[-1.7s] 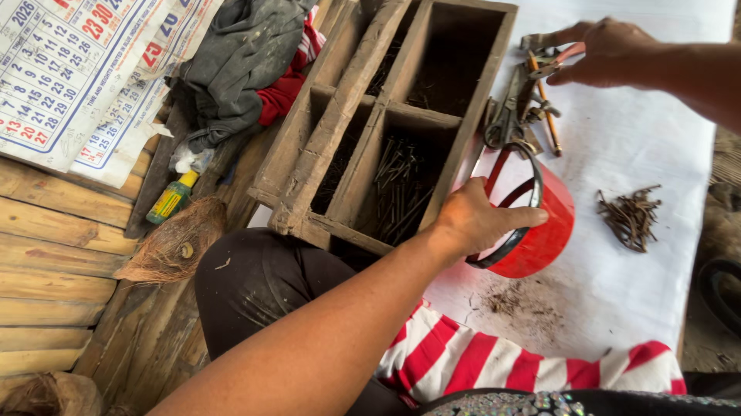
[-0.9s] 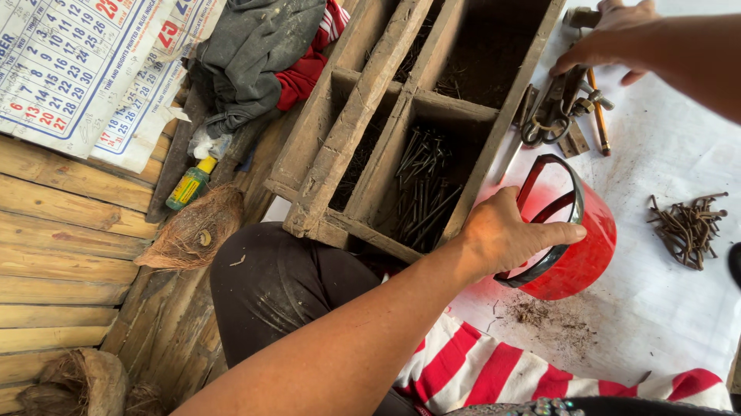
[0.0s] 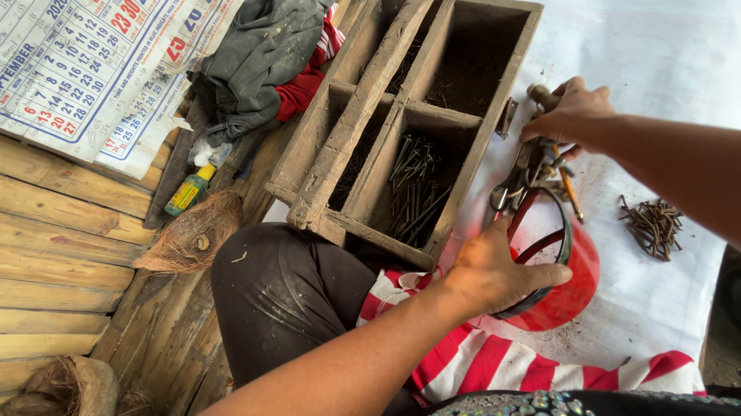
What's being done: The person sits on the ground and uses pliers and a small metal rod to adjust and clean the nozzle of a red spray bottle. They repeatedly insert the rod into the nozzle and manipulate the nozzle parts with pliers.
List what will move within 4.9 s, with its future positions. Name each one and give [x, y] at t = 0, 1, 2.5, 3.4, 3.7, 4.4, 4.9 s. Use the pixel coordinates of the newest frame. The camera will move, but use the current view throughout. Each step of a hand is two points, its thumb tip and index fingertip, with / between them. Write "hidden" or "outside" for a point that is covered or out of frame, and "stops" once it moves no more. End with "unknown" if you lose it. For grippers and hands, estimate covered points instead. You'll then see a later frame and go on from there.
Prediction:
red plastic container with black rim: [549, 263] [526, 266] [529, 365] stops
brass faucet: [545, 101] [526, 138] [560, 238] [574, 232] [547, 224] [555, 235] [556, 227]
bunch of hand tools (pliers, scissors, pencil): [537, 171] [517, 205] [588, 315] stops
left hand: [565, 276]/[504, 214] [536, 256]/[468, 200] [545, 205]/[525, 213] [574, 210]/[553, 224] [535, 197]/[536, 220] [554, 219]/[559, 236] [552, 191]/[546, 219]
right hand: [520, 138]/[561, 99] [538, 152]/[548, 156] [556, 205]/[574, 258] [595, 212]/[563, 240] [584, 226]/[555, 224] [611, 236]/[585, 223] [583, 249]/[576, 219]

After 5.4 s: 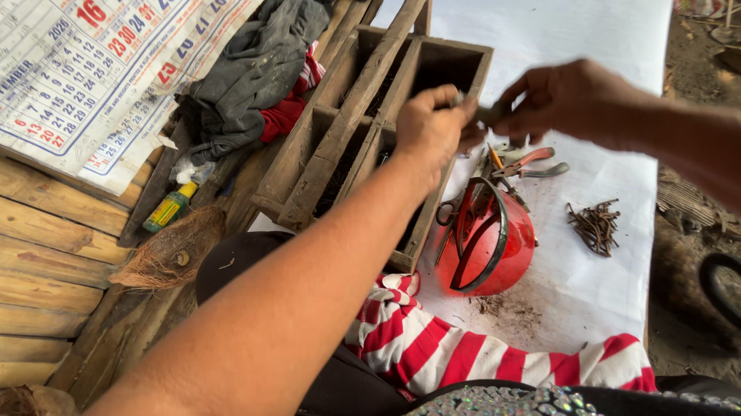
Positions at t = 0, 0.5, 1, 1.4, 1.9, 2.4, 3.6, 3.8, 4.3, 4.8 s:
brass faucet: [486, 114] [496, 41] [521, 30] [518, 26] [523, 109] [518, 135] [524, 175] [524, 170] [527, 179] [510, 202]
left hand: [476, 97]/[469, 93] [498, 88]/[493, 71] [521, 103]/[531, 90] [492, 80]/[488, 67] [496, 103]/[493, 96] [488, 108]/[483, 114] [486, 142]/[490, 148] [483, 155]/[487, 161] [464, 180]/[464, 182] [526, 175]/[526, 199]
right hand: [504, 129]/[504, 117] [505, 54]/[518, 28] [544, 46]/[554, 29] [539, 50]/[540, 37] [543, 122]/[542, 96] [541, 147]/[536, 143] [549, 186]/[535, 181] [551, 182]/[527, 184] [557, 197]/[523, 198] [533, 207]/[522, 205]

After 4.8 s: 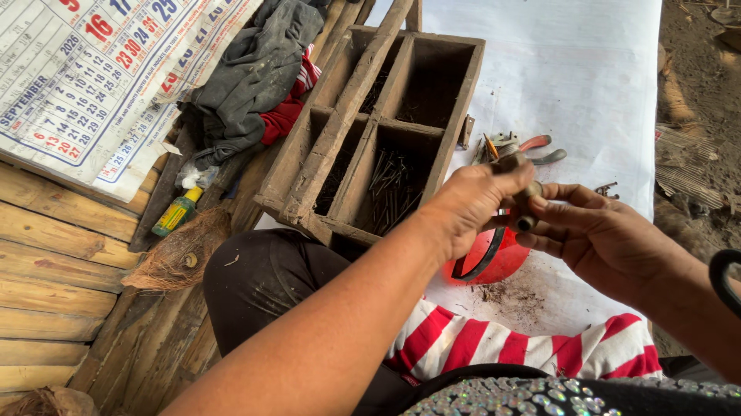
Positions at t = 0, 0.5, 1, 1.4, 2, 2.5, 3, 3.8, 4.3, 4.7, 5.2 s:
brass faucet: [519, 192] [512, 180] [507, 176] [505, 182] [516, 194] [514, 200] [520, 192] [514, 195] [517, 201] [514, 205] [518, 198]
strand of white thread seal tape: hidden hidden [524, 160] [525, 161] [536, 186] [514, 185] [543, 193] [530, 165] [539, 190] [519, 191] [534, 196]
left hand: [535, 164]/[535, 189] [524, 173]/[526, 183] [520, 181]/[517, 186] [511, 198]/[500, 183] [512, 213]/[519, 186] [503, 213]/[499, 202] [518, 213]/[520, 190] [490, 200]/[503, 190] [505, 215]/[513, 196] [501, 216]/[509, 200] [501, 207]/[508, 192]
right hand: [543, 197]/[531, 195] [546, 145]/[529, 150] [540, 150]/[527, 163] [543, 145]/[530, 158] [551, 153]/[526, 183] [527, 185]/[523, 191] [533, 177]/[526, 197] [560, 156]/[546, 170] [548, 179]/[532, 195] [529, 192]/[532, 203] [538, 180]/[535, 203]

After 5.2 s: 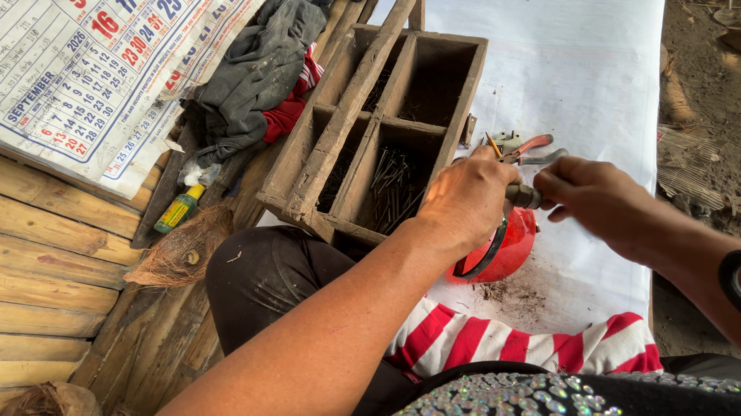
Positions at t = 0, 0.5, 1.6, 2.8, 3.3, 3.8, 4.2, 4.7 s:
brass faucet: [520, 195] [509, 184] [501, 161] [499, 173] [492, 179] [488, 179] [490, 185] [511, 168]
strand of white thread seal tape: [536, 194] [523, 169] [522, 178] [552, 165] [540, 171] [519, 190] [530, 165] [528, 182]
left hand: [503, 205]/[510, 190] [491, 178]/[500, 176] [510, 168]/[496, 176] [495, 150]/[520, 166] [524, 149]/[533, 158] [501, 147]/[494, 168] [499, 155]/[506, 173] [521, 167]/[506, 184]
right hand: [541, 178]/[537, 201] [531, 170]/[534, 191] [553, 175]/[526, 190] [572, 146]/[545, 159] [556, 165]/[549, 179] [542, 199]/[524, 208] [539, 166]/[517, 176] [543, 172]/[530, 181]

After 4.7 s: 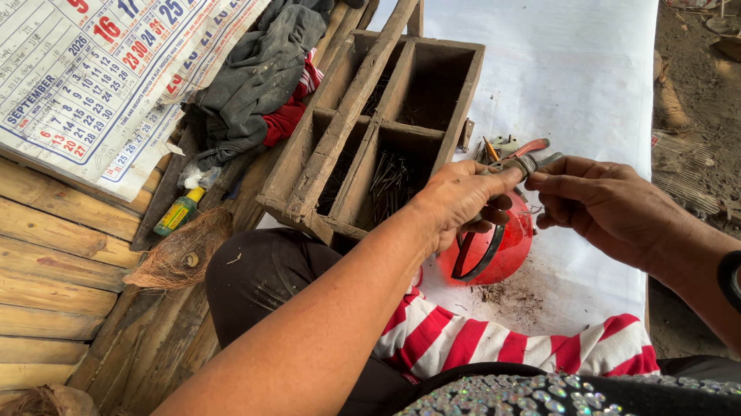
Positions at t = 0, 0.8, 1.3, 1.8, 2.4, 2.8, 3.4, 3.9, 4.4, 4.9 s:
brass faucet: [509, 171] [504, 202] [496, 181] [505, 217] [518, 215] [523, 213] [517, 194] [499, 178] [478, 185] [460, 187]
strand of white thread seal tape: [527, 185] [526, 204] [520, 195] hidden hidden hidden hidden hidden [497, 166] [497, 185]
left hand: [520, 169]/[505, 187] [509, 189]/[490, 211] [492, 169]/[481, 203] [510, 202]/[501, 218] [535, 235]/[507, 208] [527, 226]/[511, 211] [507, 203]/[502, 197] [504, 186]/[481, 188] [486, 179]/[481, 195] [466, 161]/[468, 181]
right hand: [541, 175]/[529, 184] [542, 178]/[519, 184] [537, 204]/[527, 213] [531, 193]/[512, 201] [535, 178]/[523, 183] [529, 179]/[521, 183] [524, 171]/[521, 165] [499, 139]/[494, 142] [528, 135]/[521, 140] [519, 185]/[506, 191]

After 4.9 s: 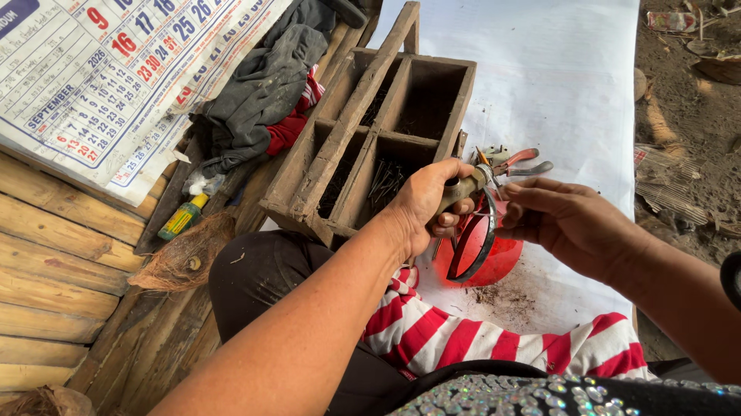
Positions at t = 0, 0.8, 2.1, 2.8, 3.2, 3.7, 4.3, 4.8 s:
brass faucet: [461, 190] [469, 187] [458, 200] [470, 206] [477, 211] [488, 207] [490, 215] [497, 217]
strand of white thread seal tape: [497, 187] [506, 203] [507, 200] [577, 300] stops
left hand: [466, 164]/[468, 183] [475, 163]/[481, 178] [464, 182]/[460, 202] [479, 191]/[473, 211] [491, 206]/[488, 210] [494, 212]/[488, 205] [495, 223]/[482, 209] [501, 229]/[501, 207]
right hand: [517, 188]/[505, 194] [519, 211]/[517, 221] [517, 198]/[506, 211] [557, 250]/[575, 248] [507, 198]/[497, 191] [505, 195]/[508, 195] [505, 209]/[502, 201] [514, 203]/[516, 208]

